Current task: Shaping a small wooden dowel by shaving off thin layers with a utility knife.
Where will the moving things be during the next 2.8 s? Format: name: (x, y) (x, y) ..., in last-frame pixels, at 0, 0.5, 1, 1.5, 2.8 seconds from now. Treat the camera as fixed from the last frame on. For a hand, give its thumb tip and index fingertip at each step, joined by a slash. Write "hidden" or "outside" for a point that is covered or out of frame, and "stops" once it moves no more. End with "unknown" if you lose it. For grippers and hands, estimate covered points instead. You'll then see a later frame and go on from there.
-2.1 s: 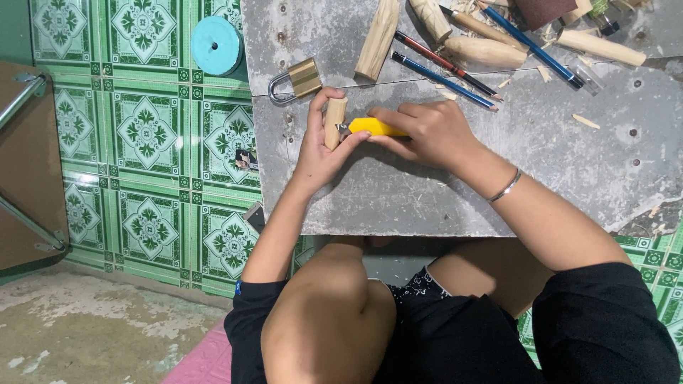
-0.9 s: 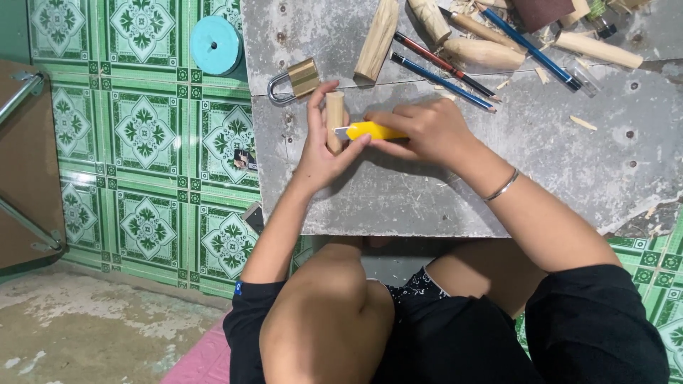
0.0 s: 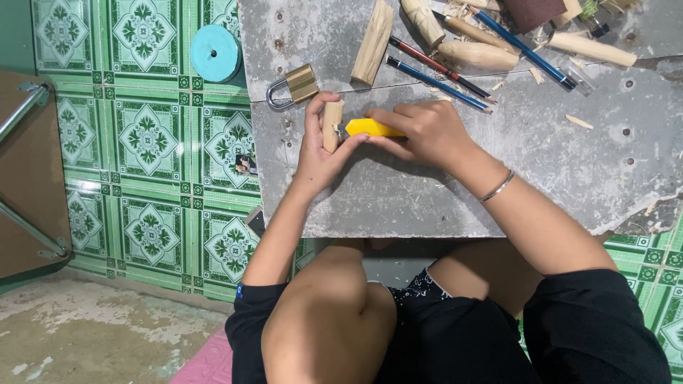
yellow utility knife: (374, 128) (373, 121) (376, 123) (382, 110) (379, 126)
left hand: (367, 136)/(333, 95) (361, 128)/(331, 97) (368, 133)/(333, 91) (358, 128)/(338, 106) (329, 119)/(335, 87)
right hand: (373, 136)/(370, 115) (370, 128)/(372, 107) (371, 133)/(374, 110) (375, 123)/(377, 102) (375, 135)/(378, 110)

